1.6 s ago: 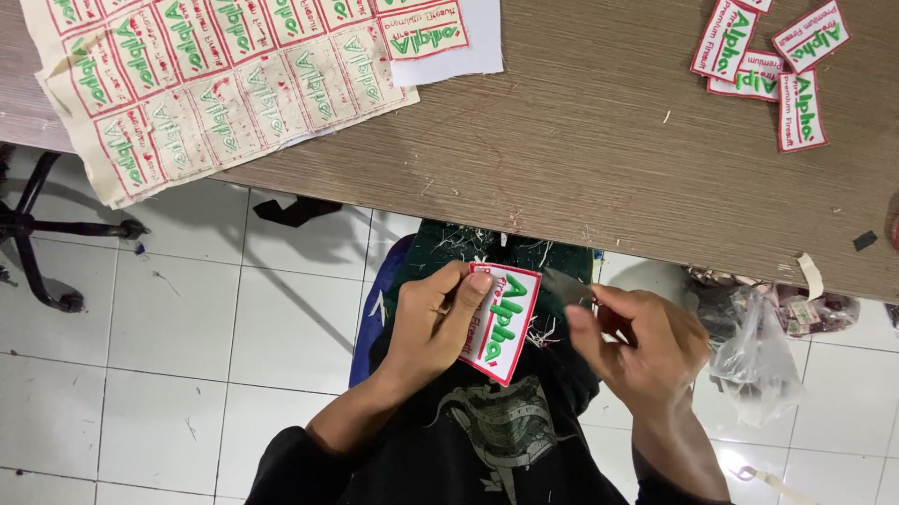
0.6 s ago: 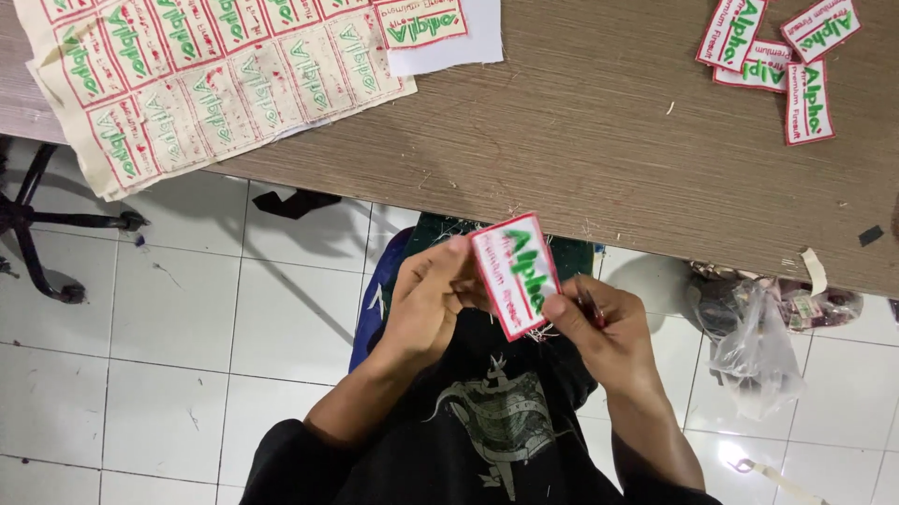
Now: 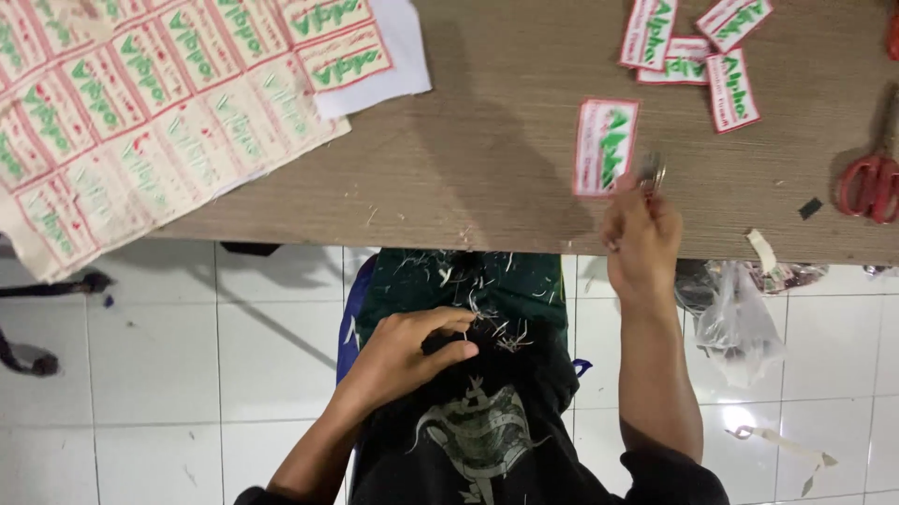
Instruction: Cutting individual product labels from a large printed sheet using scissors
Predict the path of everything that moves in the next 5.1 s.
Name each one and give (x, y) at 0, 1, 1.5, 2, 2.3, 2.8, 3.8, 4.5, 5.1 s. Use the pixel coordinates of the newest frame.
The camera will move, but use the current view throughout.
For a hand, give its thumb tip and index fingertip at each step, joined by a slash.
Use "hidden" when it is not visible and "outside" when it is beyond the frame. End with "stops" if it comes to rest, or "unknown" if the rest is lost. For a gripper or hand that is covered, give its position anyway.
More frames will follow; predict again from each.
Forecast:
cut Alpha label with red border: (605, 146) (644, 128) stops
red-handled thread snips: (652, 177) hidden hidden (551, 282) (834, 259) (592, 151) (611, 177) (527, 266) (592, 277)
white strip of six Alpha labels: (358, 45) (358, 45) (441, 120) (465, 170) (627, 271) (502, 294) (472, 289) (466, 296) (472, 267)
left hand: (479, 342)/(478, 312) (402, 251)/(407, 239) (518, 252)/(504, 199) (474, 277)/(471, 197) (460, 286)/(431, 277) (461, 263)/(472, 260) (446, 266)/(456, 265) (449, 271)/(471, 267) (417, 267)/(424, 239)
right hand: (619, 183)/(617, 204) (608, 304)/(610, 302) (573, 297)/(569, 300) (568, 261)/(526, 249) (817, 200)/(862, 200) (514, 161)/(544, 90) (569, 159)/(559, 163) (514, 267)/(532, 253) (531, 300)/(563, 249)

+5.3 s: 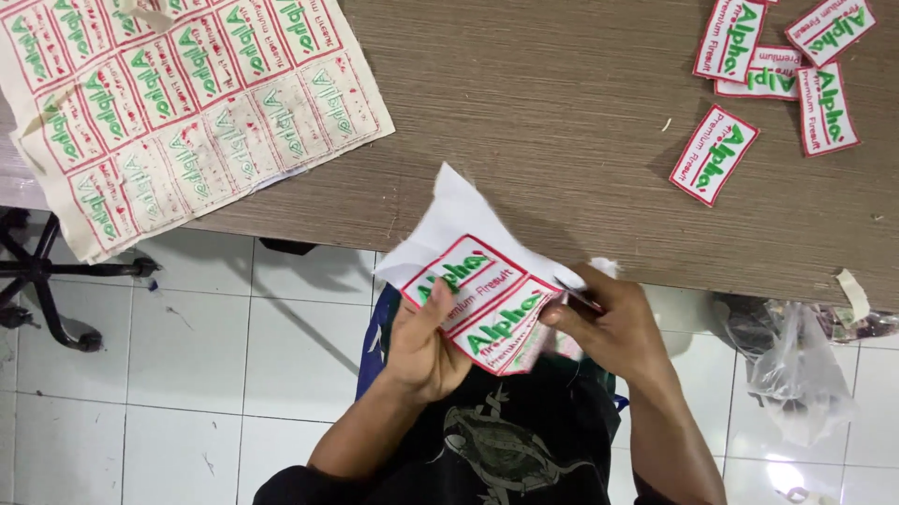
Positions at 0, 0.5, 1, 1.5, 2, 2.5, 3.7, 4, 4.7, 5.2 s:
red-handled thread snips: (586, 299) (621, 253) (502, 296) (512, 287) (518, 293) (503, 318) (531, 311) (517, 319) (511, 323) (502, 317)
white strip of six Alpha labels: (513, 309) (619, 210) (549, 220) (545, 218) (540, 215) (544, 224) (549, 226) (546, 226) (542, 224) (550, 220)
left hand: (448, 282)/(463, 245) (452, 303)/(466, 278) (445, 296)/(450, 289) (453, 290)/(453, 286) (452, 290)/(454, 286) (448, 304)/(437, 278) (449, 308)/(438, 289) (445, 304)/(442, 286) (447, 308)/(447, 293) (459, 311)/(450, 308)
right hand: (535, 310)/(545, 281) (554, 268)/(656, 173) (486, 298)/(507, 279) (497, 290)/(519, 273) (510, 290)/(524, 287) (482, 320)/(505, 304) (511, 314)/(535, 292) (496, 330)/(528, 310) (492, 331)/(521, 315) (492, 322)/(513, 309)

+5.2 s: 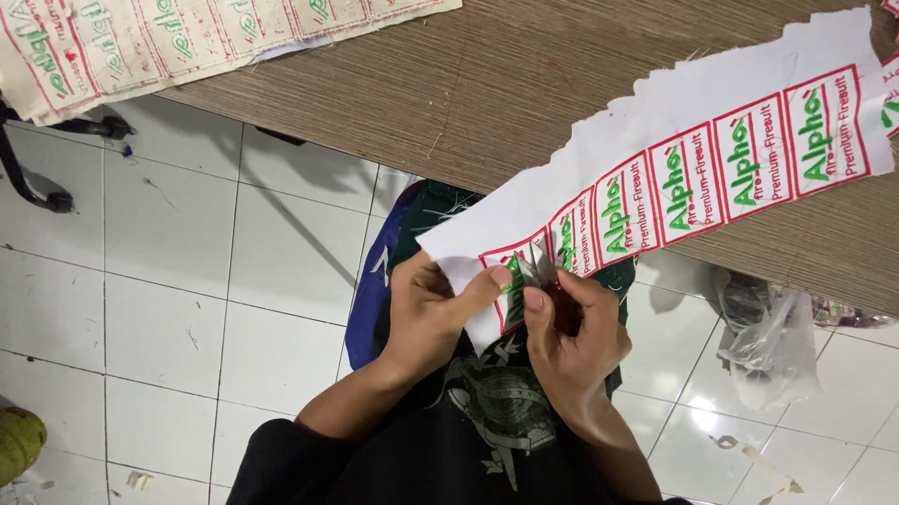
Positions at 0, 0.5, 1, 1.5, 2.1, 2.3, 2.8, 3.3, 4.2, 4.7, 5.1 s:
red-handled thread snips: (551, 285) (549, 282) (565, 310) (563, 312) (561, 309) (561, 309) (556, 304) (572, 325) (587, 345) (564, 293) (576, 299)
right hand: (538, 289)/(564, 278) (540, 288)/(566, 282) (538, 315)/(583, 306) (539, 313)/(580, 310) (537, 317)/(576, 307) (536, 318)/(574, 308) (536, 312)/(572, 303) (522, 337)/(579, 303) (558, 395)/(560, 307) (532, 290)/(566, 276) (553, 297)/(583, 288)

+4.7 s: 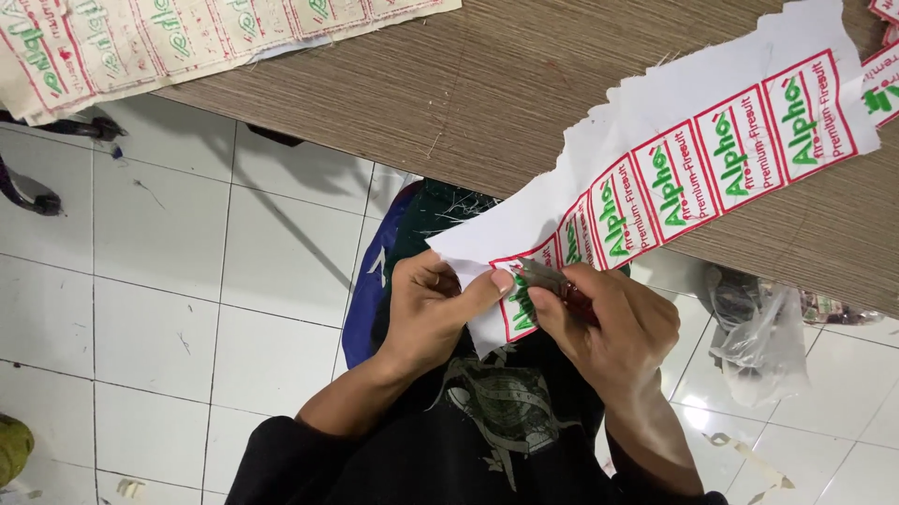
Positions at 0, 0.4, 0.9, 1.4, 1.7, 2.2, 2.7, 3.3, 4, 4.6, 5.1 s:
red-handled thread snips: (562, 288) (574, 294) (545, 286) (735, 300) (679, 251) (646, 230) (673, 255) (687, 277) (565, 281) stops
white strip of six Alpha labels: (642, 180) (642, 179) (652, 177) (665, 155) (665, 155) (659, 153) (658, 151) (666, 172) stops
left hand: (518, 265)/(501, 267) (520, 263)/(496, 270) (525, 267)/(514, 250) (493, 244)/(488, 203) (503, 251)/(495, 235) (517, 245)/(513, 245) (475, 206)/(507, 234) (489, 248)/(501, 238) (506, 253)/(519, 256) (510, 251)/(525, 241) (520, 265)/(524, 258)
right hand: (531, 285)/(563, 270) (551, 292)/(580, 282) (528, 275)/(524, 246) (721, 257)/(666, 242) (626, 213)/(590, 182) (592, 239)/(560, 235) (655, 215)/(646, 188) (682, 243)/(691, 236) (553, 288)/(576, 279) (545, 288)/(575, 279) (544, 276)/(569, 273)

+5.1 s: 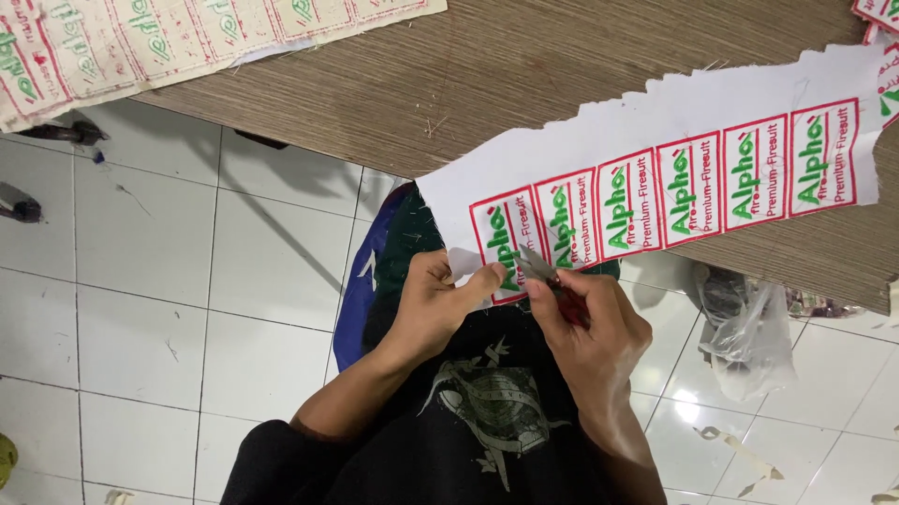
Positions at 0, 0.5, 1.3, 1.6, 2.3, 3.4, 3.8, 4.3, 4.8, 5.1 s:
red-handled thread snips: (556, 285) (558, 282) (605, 306) (547, 333) (650, 230) (659, 319) (652, 311) (631, 298) (635, 303) (621, 289)
white strip of six Alpha labels: (655, 175) (652, 174) (636, 186) (640, 185) (597, 211) (615, 308) (608, 311) (603, 322) (592, 314) (593, 317)
left hand: (511, 268)/(515, 260) (513, 262)/(510, 255) (448, 219)/(462, 201) (454, 217)/(471, 202) (480, 226)/(485, 183) (556, 266)/(563, 249) (562, 276)/(568, 257) (570, 291)/(579, 272) (558, 284)/(563, 260) (565, 281)/(573, 264)
right hand: (535, 279)/(560, 275) (544, 275)/(565, 277) (578, 271)/(589, 271) (512, 317)/(515, 298) (629, 228)/(678, 201) (629, 320)/(676, 299) (624, 307)/(664, 292) (603, 304)/(649, 290) (604, 298)/(650, 299) (604, 289)/(646, 277)

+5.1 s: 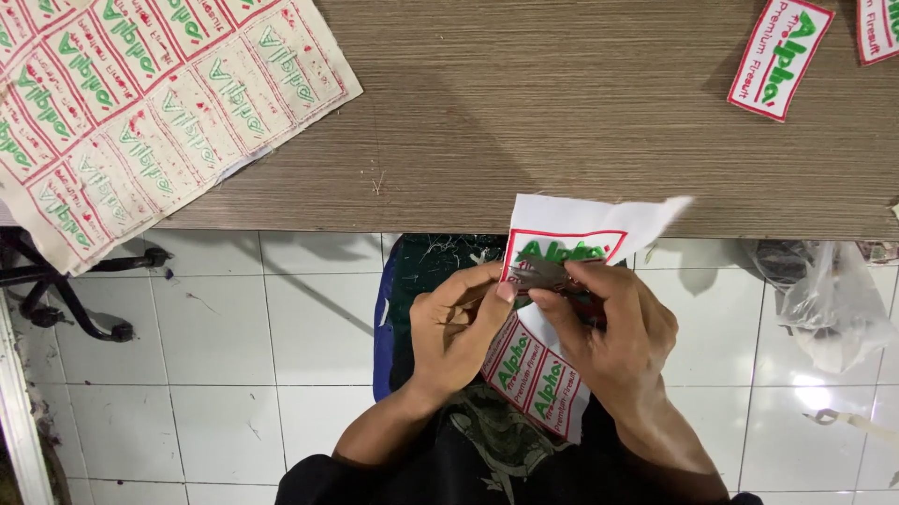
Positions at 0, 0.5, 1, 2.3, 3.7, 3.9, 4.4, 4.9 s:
red-handled thread snips: (556, 282) (544, 278) (544, 275) (635, 239) (602, 298) (584, 301) (569, 298) (645, 300)
white strip of six Alpha labels: (542, 314) (533, 303) (530, 305) (541, 308) (565, 313) (557, 309) (552, 301) (552, 303)
left hand: (508, 287)/(512, 270) (498, 276)/(500, 261) (497, 278)/(499, 263) (476, 253)/(498, 253) (531, 282)/(541, 269) (521, 274)/(516, 237) (501, 264)/(514, 268) (478, 263)/(492, 268)
right hand: (542, 286)/(575, 266) (527, 284)/(559, 268) (524, 280)/(558, 259) (575, 234)/(584, 228) (573, 300)/(607, 283) (564, 302)/(596, 293) (549, 298)/(575, 283) (587, 278)/(646, 273)

